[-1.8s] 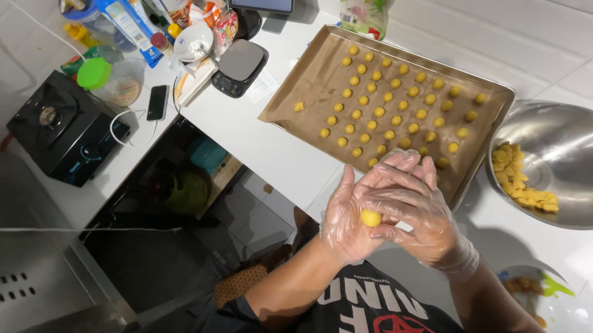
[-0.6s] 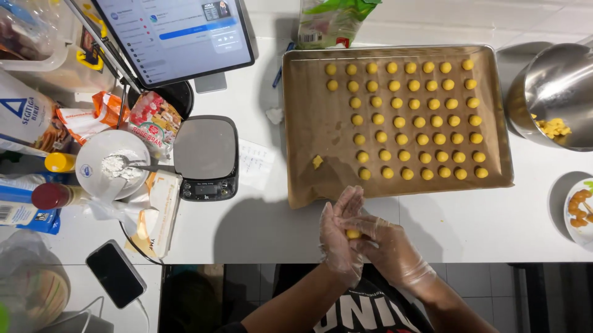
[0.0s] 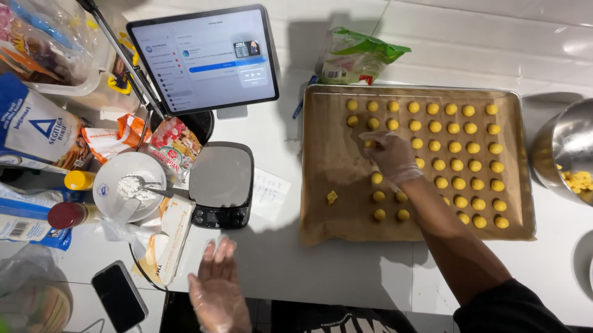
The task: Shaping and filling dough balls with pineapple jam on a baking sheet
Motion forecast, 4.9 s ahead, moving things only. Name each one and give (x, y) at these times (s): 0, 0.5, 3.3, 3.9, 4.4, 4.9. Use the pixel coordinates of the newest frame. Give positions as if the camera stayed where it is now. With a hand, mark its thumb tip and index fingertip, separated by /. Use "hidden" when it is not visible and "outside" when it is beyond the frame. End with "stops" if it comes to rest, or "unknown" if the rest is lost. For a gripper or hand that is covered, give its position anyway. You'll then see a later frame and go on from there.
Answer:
round yellow dough ball: (370, 144) hidden (354, 138) stops
left hand: (188, 276)/(211, 245) (178, 287)/(198, 264) unknown
right hand: (370, 148)/(362, 136) (353, 141)/(344, 136) (523, 159)/(524, 153) (579, 150)/(582, 142) outside (550, 319)/(556, 316)

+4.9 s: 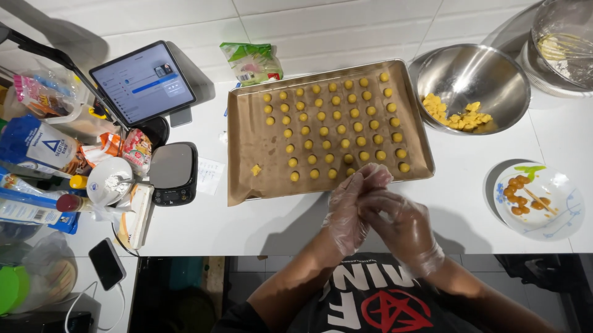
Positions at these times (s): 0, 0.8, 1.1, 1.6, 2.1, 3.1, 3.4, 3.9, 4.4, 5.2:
portion of yellow dough: hidden (328, 206) (329, 201) (328, 213) (326, 212) (385, 220) (381, 226) (411, 239) (437, 232) (439, 219)
orange pineapple jam ball: hidden hidden hidden hidden hidden hidden hidden hidden (563, 205) (499, 209)
small scrap of yellow dough: hidden hidden (342, 183) (343, 187) (342, 188) (407, 200) (395, 205) (418, 212) (447, 207) (464, 194)
left hand: (361, 174)/(372, 166) (316, 171)/(346, 159) (316, 171)/(350, 158) (307, 176)/(351, 162) (303, 175)/(351, 166) (368, 178)/(419, 180) (352, 193)/(411, 185) (386, 206)/(420, 192) (403, 198)/(456, 186) (419, 179)/(476, 171)
right hand: (363, 209)/(356, 201) (321, 187)/(334, 198) (320, 193)/(327, 196) (324, 195)/(324, 192) (316, 203)/(316, 196) (452, 234)/(455, 210) (567, 219)/(573, 219) (532, 201)/(536, 187) (556, 215)/(557, 202) (466, 226)/(451, 217)

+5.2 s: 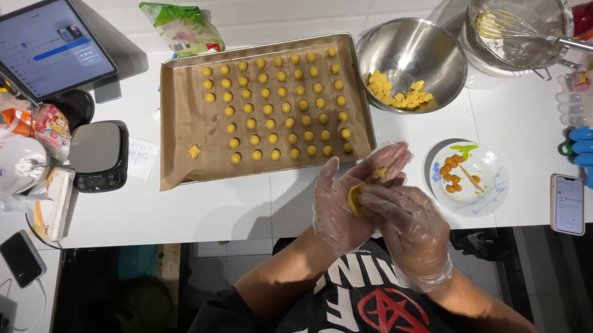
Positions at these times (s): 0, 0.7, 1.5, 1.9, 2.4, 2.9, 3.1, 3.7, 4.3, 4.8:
portion of yellow dough: (356, 199) (332, 193) (330, 191) (329, 195) (321, 198) (315, 198) (318, 197) (317, 194) (304, 193) (283, 194)
orange pineapple jam ball: (424, 187) (337, 193) (330, 191) (329, 196) (321, 197) hidden hidden hidden hidden hidden
small scrap of yellow dough: (380, 172) (354, 163) (381, 157) (372, 175) (351, 184) (329, 194) (320, 198) (318, 196) hidden hidden
left hand: (336, 157)/(393, 148) (309, 150)/(368, 139) (302, 155)/(338, 135) (301, 161)/(337, 139) (290, 161)/(333, 135) (285, 161)/(330, 133) (283, 159)/(330, 131) (278, 160)/(317, 127) (271, 156)/(286, 151) (252, 162)/(275, 159)
right hand: (380, 205)/(367, 196) (357, 190)/(352, 185) (389, 158)/(378, 148) (375, 175)/(369, 161) (350, 193)/(340, 177) (325, 204)/(317, 192) (326, 201)/(321, 190) (326, 196)/(329, 170) (308, 198)/(305, 183) (288, 186)/(284, 182)

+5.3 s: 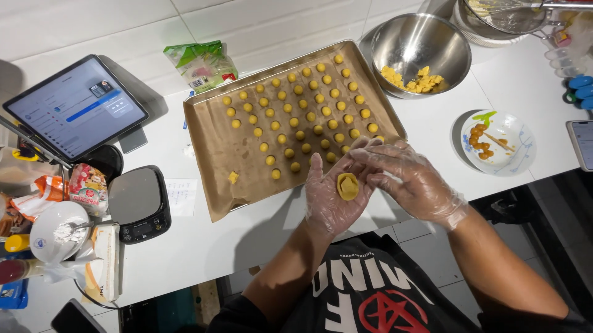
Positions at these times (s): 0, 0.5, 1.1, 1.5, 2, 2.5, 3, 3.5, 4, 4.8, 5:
portion of yellow dough: (347, 186) (354, 189) (355, 171) (360, 177) (346, 186) (360, 185) (388, 177) (393, 169) (393, 167) (433, 182) (445, 186)
left hand: (312, 153)/(361, 140) (311, 155)/(356, 153) (304, 164)/(328, 159) (354, 196)/(343, 175) (350, 184)/(344, 174) (354, 180)/(350, 176) (372, 174)/(377, 174) (391, 170)/(388, 164) (394, 173)/(381, 162) (422, 184)/(425, 178) (426, 189)/(435, 185)
right hand: (366, 178)/(353, 157) (358, 199)/(345, 180) (362, 169)/(347, 160) (375, 181)/(361, 168) (365, 189)/(348, 175) (376, 191)/(362, 174) (408, 184)/(401, 159) (413, 169)/(406, 147) (414, 166)/(401, 145) (443, 190)/(448, 177) (455, 190)/(455, 159)

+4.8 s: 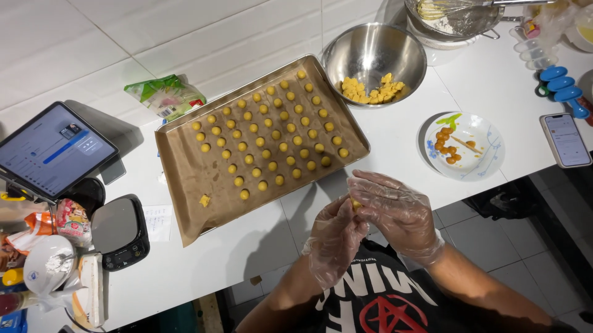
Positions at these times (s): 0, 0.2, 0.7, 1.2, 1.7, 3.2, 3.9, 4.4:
portion of yellow dough: (356, 203) (366, 207) (377, 209) (387, 198) (384, 199) (408, 209) (429, 215) (375, 222)
left hand: (351, 204)/(357, 196) (354, 208)/(365, 203) (363, 209)/(380, 211) (374, 204)/(382, 186) (382, 210)/(370, 196) (402, 197)/(416, 203) (417, 206)/(434, 213) (347, 187)/(386, 167)
right hand: (360, 212)/(356, 202) (368, 213)/(363, 183) (375, 225)/(380, 195) (392, 205)/(390, 182) (385, 210)/(390, 188) (417, 209)/(412, 198) (438, 226)/(420, 200) (402, 230)/(390, 205)

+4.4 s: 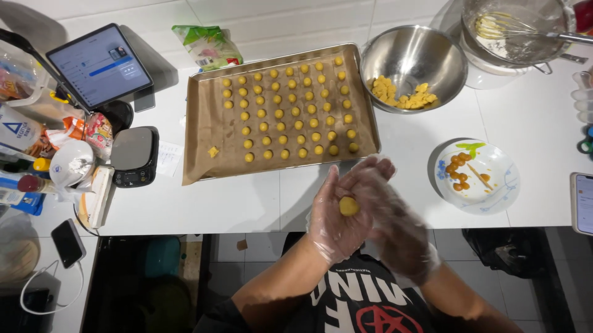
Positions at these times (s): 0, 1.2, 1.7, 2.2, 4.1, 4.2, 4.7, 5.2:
left hand: (333, 165)/(377, 158) (151, 140)/(189, 128) (116, 137)/(183, 133) (129, 201)/(134, 148) (280, 175)/(339, 167) (275, 171)/(335, 163) (234, 177)/(306, 168) (181, 187)/(180, 172)
right hand: (369, 219)/(364, 190) (115, 208)/(116, 141) (89, 237)/(94, 163) (153, 233)/(141, 164) (312, 261)/(301, 180) (313, 284)/(303, 198) (288, 304)/(287, 192) (205, 277)/(173, 193)

